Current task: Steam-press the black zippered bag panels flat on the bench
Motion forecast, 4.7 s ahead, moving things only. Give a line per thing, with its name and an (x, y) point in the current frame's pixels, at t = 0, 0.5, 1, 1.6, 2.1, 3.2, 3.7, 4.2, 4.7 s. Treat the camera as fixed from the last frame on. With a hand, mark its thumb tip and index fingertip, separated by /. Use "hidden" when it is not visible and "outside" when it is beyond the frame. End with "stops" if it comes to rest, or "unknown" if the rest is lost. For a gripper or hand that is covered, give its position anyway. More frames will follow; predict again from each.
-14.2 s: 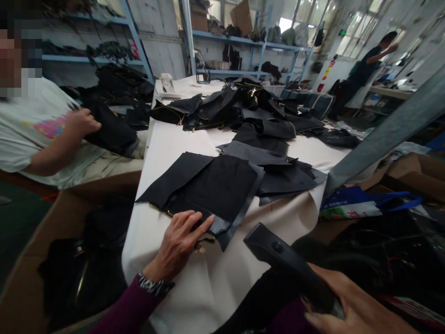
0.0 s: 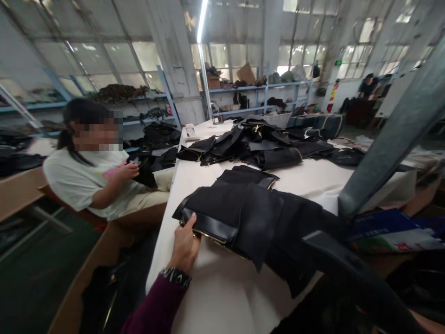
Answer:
black handheld pressing tool: hidden hidden (224, 237) (225, 197) (293, 244) (300, 239) (284, 240) (279, 233) (282, 260)
black zippered bag panel: (229, 218) (218, 218) (212, 206) (213, 220) (223, 212) (221, 214) stops
left hand: (197, 215)/(196, 211) (190, 229)/(187, 230) (187, 229)/(187, 232) (193, 230)/(193, 231) (243, 248)/(241, 239) (229, 244)/(241, 260) (232, 238)/(244, 234) (247, 241)/(250, 248) (251, 246)/(251, 261)

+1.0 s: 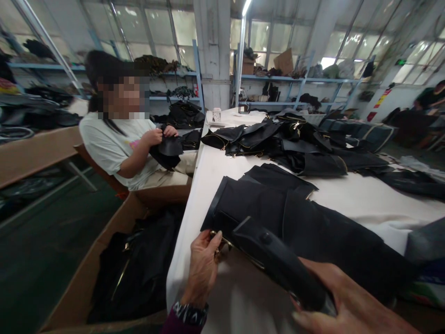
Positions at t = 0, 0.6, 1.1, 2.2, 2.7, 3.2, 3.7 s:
black handheld pressing tool: (280, 261) (286, 209) (369, 295) (387, 295) (362, 288) (364, 281) (359, 316)
black zippered bag panel: (257, 212) (252, 227) (264, 220) (259, 221) (262, 223) (260, 222) (257, 223)
left hand: (224, 231)/(221, 233) (227, 232)/(225, 231) (287, 272)/(286, 261) (269, 261)/(281, 284) (277, 257)/(286, 253) (295, 266)/(294, 273) (298, 273)/(295, 290)
right hand: (300, 313)/(287, 297) (286, 243)/(290, 245) outside outside outside outside outside

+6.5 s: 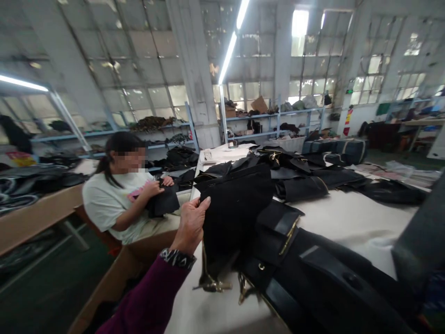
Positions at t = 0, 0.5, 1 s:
black zippered bag panel: (235, 218) (232, 266) (267, 330)
left hand: (215, 195)/(215, 196) (209, 250)/(210, 236) outside/(249, 296)

